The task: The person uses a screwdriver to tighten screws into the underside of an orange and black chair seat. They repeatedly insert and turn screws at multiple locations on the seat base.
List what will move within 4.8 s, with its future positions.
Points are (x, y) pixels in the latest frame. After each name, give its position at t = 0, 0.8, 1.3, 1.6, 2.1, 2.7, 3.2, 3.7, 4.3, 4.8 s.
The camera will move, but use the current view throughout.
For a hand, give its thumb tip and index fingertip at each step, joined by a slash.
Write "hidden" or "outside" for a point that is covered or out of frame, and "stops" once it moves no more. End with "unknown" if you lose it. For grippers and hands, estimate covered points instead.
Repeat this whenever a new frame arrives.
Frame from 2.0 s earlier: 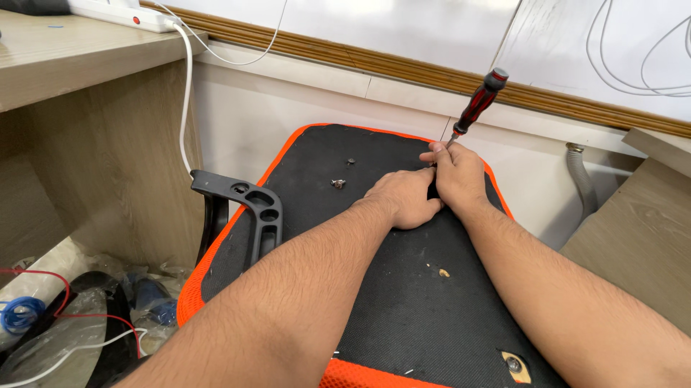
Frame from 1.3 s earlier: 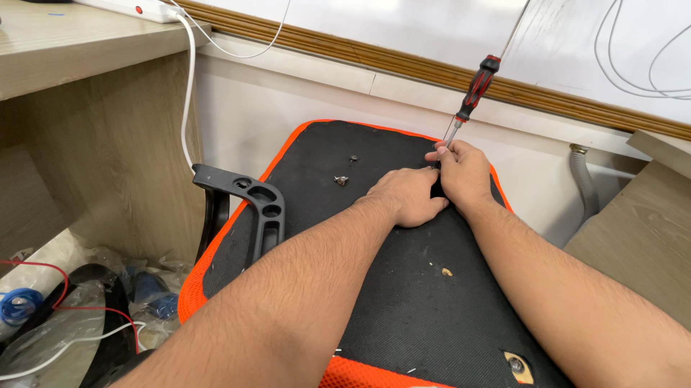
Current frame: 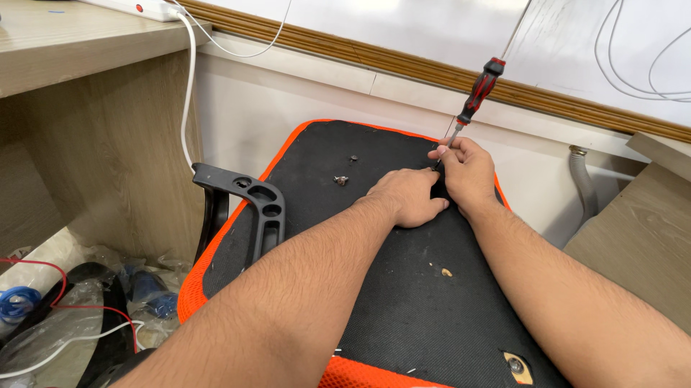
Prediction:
red and black screwdriver: (465, 115) (457, 114) (444, 110) (445, 112) (468, 120) (465, 120) (470, 123) (476, 127) (465, 123) (472, 127)
right hand: (441, 148)/(438, 146) (434, 150)/(431, 158) (435, 151)/(433, 151) (431, 153)/(435, 155) (437, 152)/(434, 161) (437, 152)/(432, 152) (436, 152)/(433, 159) (436, 149)/(433, 161) (436, 148)/(436, 167) (435, 145)/(431, 163)

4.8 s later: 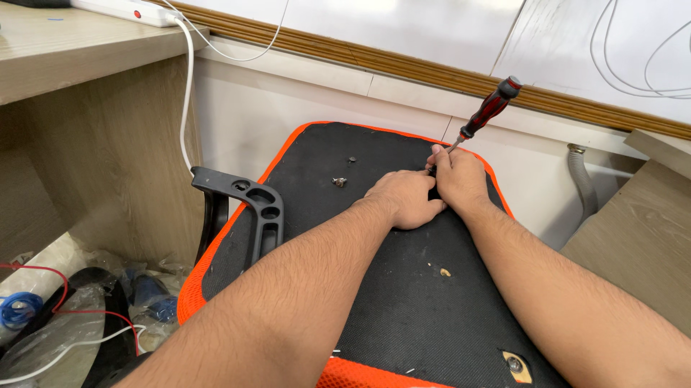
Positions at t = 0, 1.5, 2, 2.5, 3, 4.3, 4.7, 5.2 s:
red and black screwdriver: (472, 127) (462, 118) (451, 113) (457, 115) (463, 117) (444, 137) (449, 140) (456, 145)
left hand: (443, 205)/(431, 192) (446, 205)/(433, 194) (445, 205)/(431, 194) (444, 205)/(432, 192) (445, 205)/(433, 192) (432, 176)/(429, 178) (434, 179)/(432, 180) (434, 185)/(429, 183)

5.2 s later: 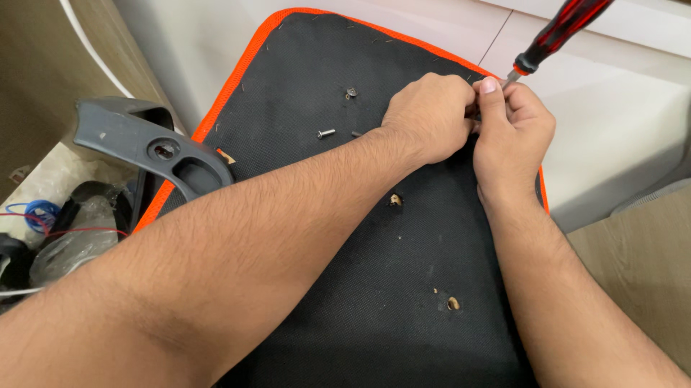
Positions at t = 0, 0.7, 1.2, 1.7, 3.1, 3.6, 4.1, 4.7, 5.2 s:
red and black screwdriver: (528, 61) (536, 67) (547, 55) (536, 70) (554, 68) (539, 66) (550, 70) (541, 73) (519, 69)
left hand: (475, 123)/(468, 117) (460, 109)/(460, 110) (478, 121)/(473, 116) (483, 130)/(478, 132) (480, 138)/(478, 131) (486, 133)/(479, 132) (488, 134)/(472, 138) (484, 133)/(478, 132) (479, 132)/(475, 131)
right hand: (489, 80)/(475, 93) (493, 78)/(475, 87) (501, 75)/(484, 80) (493, 90)/(479, 95) (557, 82)/(551, 60) (546, 76)/(536, 59) (531, 62)/(535, 62) (523, 69)/(531, 67) (502, 64)/(523, 56)

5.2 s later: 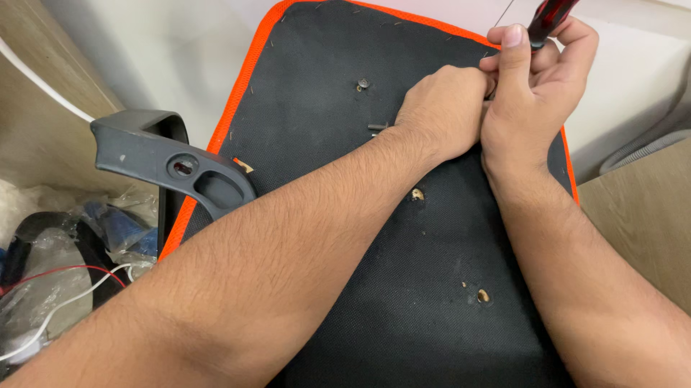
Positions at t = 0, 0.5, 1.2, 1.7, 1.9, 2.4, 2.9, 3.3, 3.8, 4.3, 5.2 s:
red and black screwdriver: (537, 34) (540, 41) (559, 45) (554, 40) (552, 41) (558, 41) (566, 41) (562, 43) (558, 12) (554, 6) (577, 37)
left hand: (492, 104)/(485, 102) (492, 111)/(485, 105) (507, 99)/(505, 90) (507, 95)/(497, 97) (501, 98)/(497, 97) (498, 101)/(494, 103) (500, 118)/(497, 102) (492, 128)/(493, 106) (489, 128)/(495, 105) (483, 144)/(488, 113) (430, 128)/(416, 93)
right hand: (520, 31)/(539, 20) (552, 42)/(540, 19) (544, 32)/(548, 29) (543, 37)/(545, 28) (555, 44)/(541, 21) (554, 50)/(545, 25) (551, 45)/(552, 39) (573, 43)/(554, 20) (561, 17)/(525, 26) (556, 13)/(519, 21) (564, 45)/(557, 32)

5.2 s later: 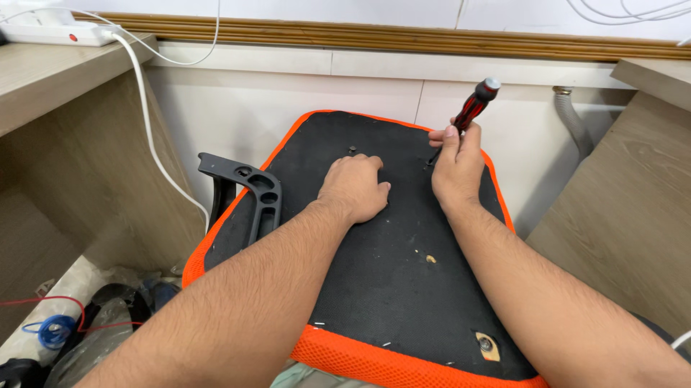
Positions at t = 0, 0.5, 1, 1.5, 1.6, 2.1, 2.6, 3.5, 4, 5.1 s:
red and black screwdriver: (460, 123) (437, 123) (442, 105) (440, 100) (441, 101) (441, 99) (433, 105) (441, 104) stops
dark metal screw: (428, 165) (420, 162) (413, 159) stops
left hand: (386, 187)/(375, 169) (375, 181)/(360, 166) (366, 185)/(353, 171) stops
right hand: (452, 128)/(450, 123) (427, 128)/(428, 126) (430, 105)/(432, 113) (437, 73)/(464, 49) (440, 79)/(482, 43) (449, 71)/(479, 36) (424, 105)/(422, 105) (425, 102)/(433, 113) (428, 102)/(429, 111) (428, 103)/(434, 105)

